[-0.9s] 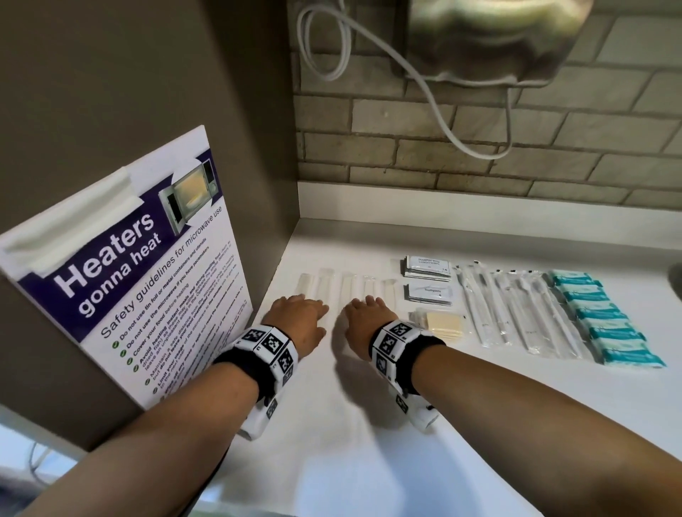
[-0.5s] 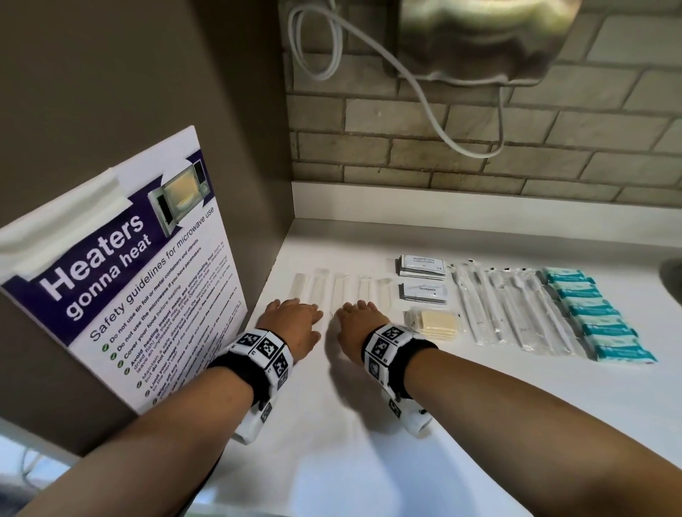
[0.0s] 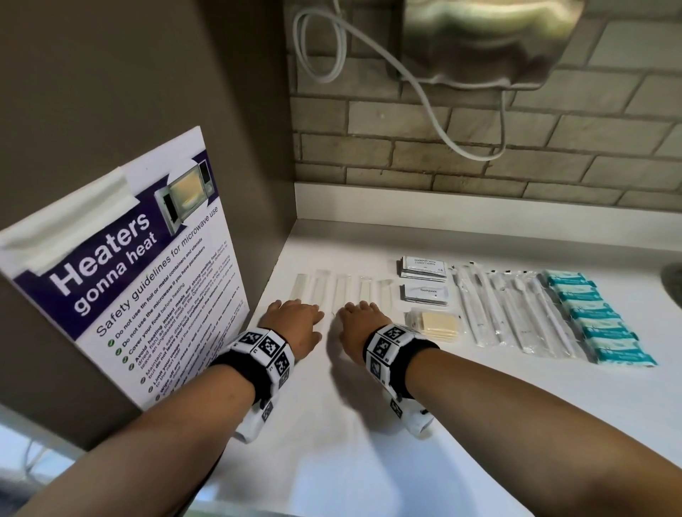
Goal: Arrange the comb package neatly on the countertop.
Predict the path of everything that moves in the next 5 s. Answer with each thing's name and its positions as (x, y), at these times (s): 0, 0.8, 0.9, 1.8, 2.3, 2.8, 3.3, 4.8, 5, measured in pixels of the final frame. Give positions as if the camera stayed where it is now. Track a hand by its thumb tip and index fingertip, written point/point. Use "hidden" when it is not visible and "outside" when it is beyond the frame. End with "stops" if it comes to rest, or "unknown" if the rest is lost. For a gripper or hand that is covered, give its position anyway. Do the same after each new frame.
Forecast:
clear-wrapped comb package: (386, 298) (390, 307) (390, 307) (394, 307) (399, 304) (455, 280) stops
left hand: (320, 329)/(324, 307) (368, 337)/(370, 316) (368, 337)/(370, 316) (367, 337)/(372, 317) (372, 332)/(375, 313) (432, 337)/(434, 296) (430, 337)/(435, 316) (399, 302)/(400, 278) (372, 321)/(374, 293)
right hand: (347, 334)/(345, 312) (378, 352)/(382, 326) (379, 353)/(382, 327) (376, 349)/(379, 328) (377, 345)/(377, 323) (458, 352)/(449, 306) (451, 342)/(437, 313) (417, 317)/(415, 284) (396, 323)/(394, 300)

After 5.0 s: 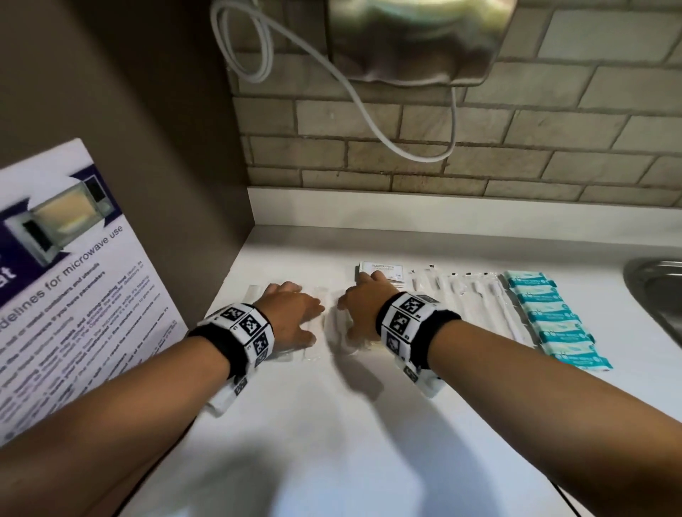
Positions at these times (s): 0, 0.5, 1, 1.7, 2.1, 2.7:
clear-wrapped comb package: (248, 298) (248, 298) (248, 298) (240, 318) stops
clear-wrapped comb package: (337, 323) (336, 321) (336, 320) (336, 306) (336, 298) (336, 298)
left hand: (318, 335)/(323, 304) (316, 346)/(312, 315) (314, 346)/(311, 314) (267, 315)/(266, 311) (267, 329)/(268, 307) (238, 314)/(243, 309)
right hand: (343, 338)/(344, 311) (336, 358)/(342, 328) (334, 351)/(343, 323) (302, 337)/(308, 314) (281, 339)/(295, 329) (261, 330)/(271, 315)

